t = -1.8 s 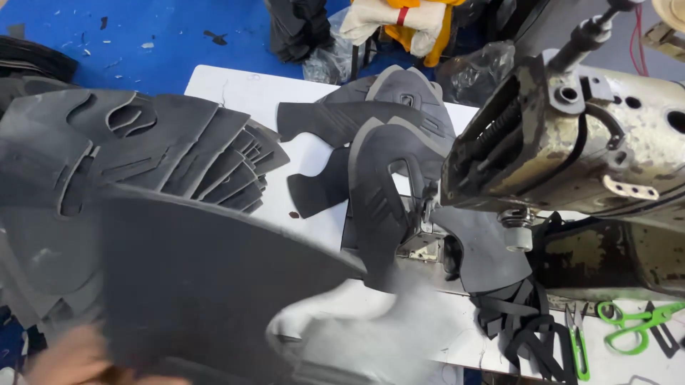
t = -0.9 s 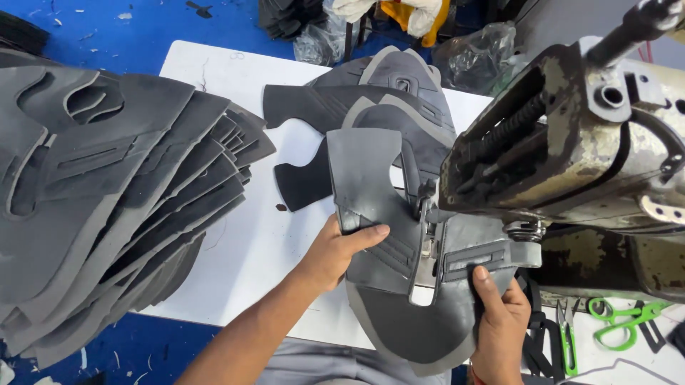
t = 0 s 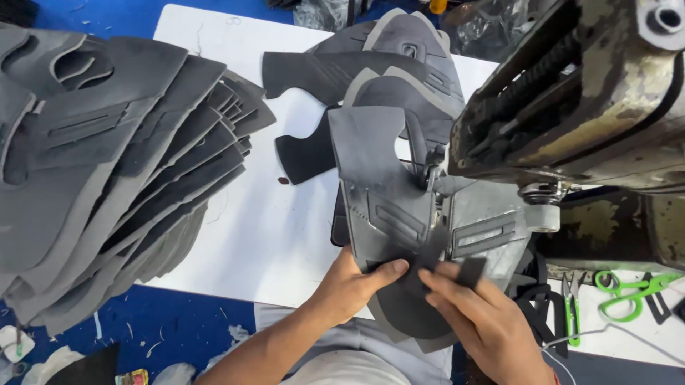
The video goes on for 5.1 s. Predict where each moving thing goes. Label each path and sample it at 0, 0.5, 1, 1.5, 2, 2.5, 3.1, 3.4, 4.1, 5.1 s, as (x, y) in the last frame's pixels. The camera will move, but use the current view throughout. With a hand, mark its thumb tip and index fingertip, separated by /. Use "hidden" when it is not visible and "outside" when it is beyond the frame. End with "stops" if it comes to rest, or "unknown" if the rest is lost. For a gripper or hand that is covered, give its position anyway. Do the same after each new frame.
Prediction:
dark grey shoe upper: (428, 246) (422, 245) (425, 245) (425, 241) (417, 233) (412, 227) (413, 217) (416, 208) (427, 199) (420, 196)
black U-shaped trim strip: (447, 267) (429, 259) (430, 261) (430, 254) (420, 233) (416, 224) (421, 206) (424, 197) (439, 219) (426, 206)
grey shoe upper with black trim: (407, 115) (407, 115) (407, 115) (407, 115) (407, 115) (407, 115) (407, 115) (407, 115) (418, 76) (418, 35)
left hand: (403, 265)/(407, 250) (406, 278)/(409, 251) (409, 276)/(409, 257) (409, 267)/(408, 245) (403, 266)/(403, 247) (403, 261)/(407, 242) (405, 247)/(409, 228) (410, 238)/(412, 217) (417, 222)/(422, 203) (414, 224)/(417, 199)
right hand: (437, 300)/(432, 275) (423, 289)/(415, 260) (450, 289)/(473, 277) (450, 281)/(482, 275) (416, 243)/(432, 238) (418, 233)/(420, 225) (417, 220)/(420, 200) (422, 209)/(423, 191) (471, 110)/(472, 109) (453, 213)/(442, 189)

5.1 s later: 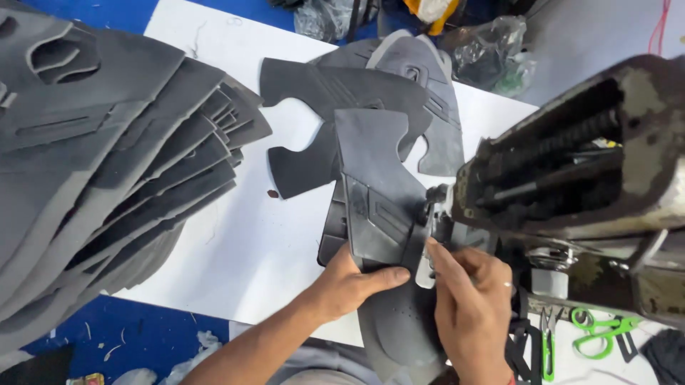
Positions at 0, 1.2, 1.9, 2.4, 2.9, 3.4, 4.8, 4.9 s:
dark grey shoe upper: (412, 246) (425, 224) (428, 211) (433, 216) (435, 229) (431, 233) (425, 232) (418, 239)
black U-shaped trim strip: (417, 257) (425, 227) (428, 211) (429, 217) (430, 222) (431, 228) (429, 227) (422, 234)
left hand: (404, 275)/(408, 245) (416, 243)/(397, 199) (416, 212)/(404, 158) (436, 198)/(475, 182) (349, 190)/(378, 191) (416, 257)/(414, 241) (421, 213)/(419, 197) (413, 240)/(418, 213)
right hand: (444, 268)/(437, 245) (433, 261)/(442, 241) (438, 242)/(444, 229) (438, 236)/(453, 233) (447, 253)/(455, 210) (446, 261)/(440, 235) (430, 258)/(442, 230) (425, 258)/(437, 231)

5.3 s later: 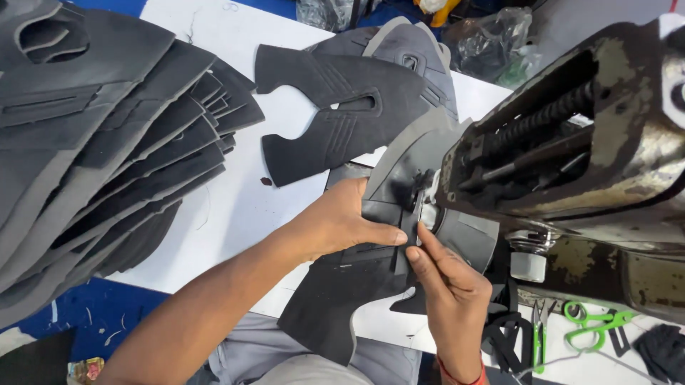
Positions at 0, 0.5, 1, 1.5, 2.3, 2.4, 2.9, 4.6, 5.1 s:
dark grey shoe upper: (398, 230) (410, 233) (413, 218) (409, 203) (403, 208) (403, 213) (410, 200) (408, 189) (419, 204)
black U-shaped trim strip: (406, 230) (414, 225) (419, 197) (407, 170) (400, 175) (405, 180) hidden (398, 156) (395, 201)
left hand: (400, 242)/(408, 207) (404, 238)/(418, 195) (414, 206)/(424, 163) (396, 196)/(399, 166) (389, 161)/(390, 113) (400, 169)/(410, 138) (412, 184)/(418, 189) unknown
right hand: (414, 254)/(424, 227) (414, 251)/(428, 224) (423, 240)/(433, 219) (435, 246)/(447, 221) (449, 267)/(454, 237) (452, 265)/(456, 236) (438, 273)/(445, 241) (381, 319)/(383, 321) (384, 312)/(386, 318)

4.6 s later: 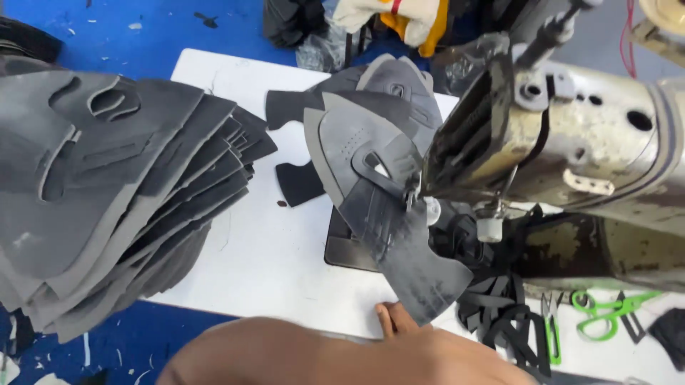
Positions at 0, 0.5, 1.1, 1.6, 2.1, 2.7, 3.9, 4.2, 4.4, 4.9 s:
dark grey shoe upper: (387, 198) (398, 210) (379, 262) (378, 260) (386, 242) (385, 214) (373, 213) (373, 205) (373, 205) (366, 216)
black U-shaped trim strip: (375, 171) (376, 208) (378, 259) (379, 256) (384, 238) (384, 202) (377, 197) (377, 197) (377, 198) (384, 201)
right hand: (376, 316)/(379, 318) (381, 312)/(384, 319) (381, 283)/(416, 233) (359, 313)/(410, 255) (375, 284)/(417, 238) (377, 251)/(416, 213) (434, 218)/(420, 199) (447, 208)/(424, 192) (438, 209)/(426, 193) (402, 260)/(422, 226)

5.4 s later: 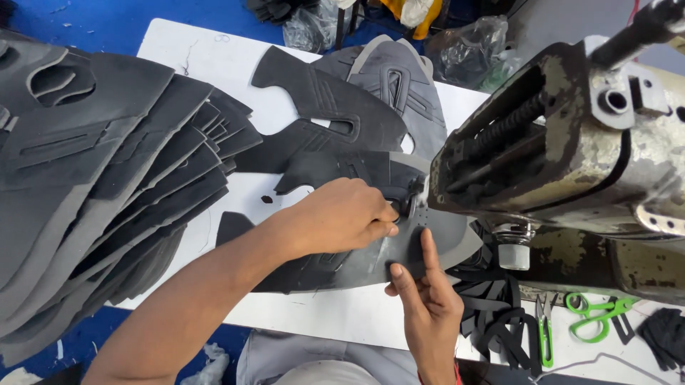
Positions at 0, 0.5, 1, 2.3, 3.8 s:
dark grey shoe upper: (369, 219) (377, 223) (387, 229) (384, 178) (399, 198)
black U-shaped trim strip: (392, 203) (396, 199) (383, 202) (392, 161) (398, 187)
left hand: (393, 233)/(372, 231) (399, 221)/(378, 223) (401, 233)/(398, 207) (399, 201)/(410, 189) (427, 317)/(436, 299)
right hand: (395, 272)/(424, 234) (417, 245)/(434, 215) (414, 295)/(434, 252) (444, 217)/(451, 213) (500, 279)/(498, 276)

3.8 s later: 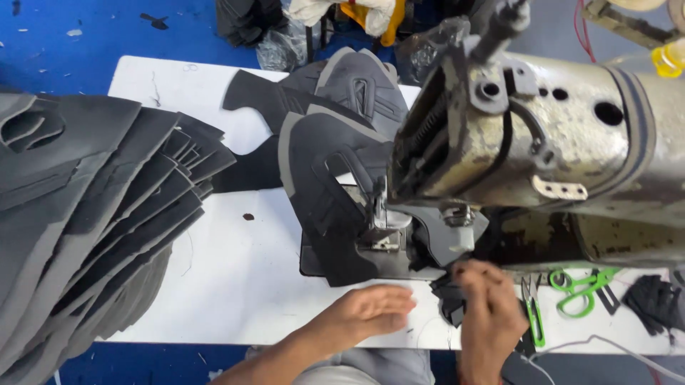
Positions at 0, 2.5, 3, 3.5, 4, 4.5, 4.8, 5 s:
dark grey shoe upper: (24, 192) (24, 192) (24, 192) (44, 184) (31, 193) (93, 222) (120, 234) (317, 320)
black U-shaped trim strip: hidden (386, 317) (381, 335) (388, 331) (395, 327) (364, 334) stops
right hand: (471, 272)/(468, 268) (376, 349)/(373, 335) (365, 361)/(364, 347) unknown

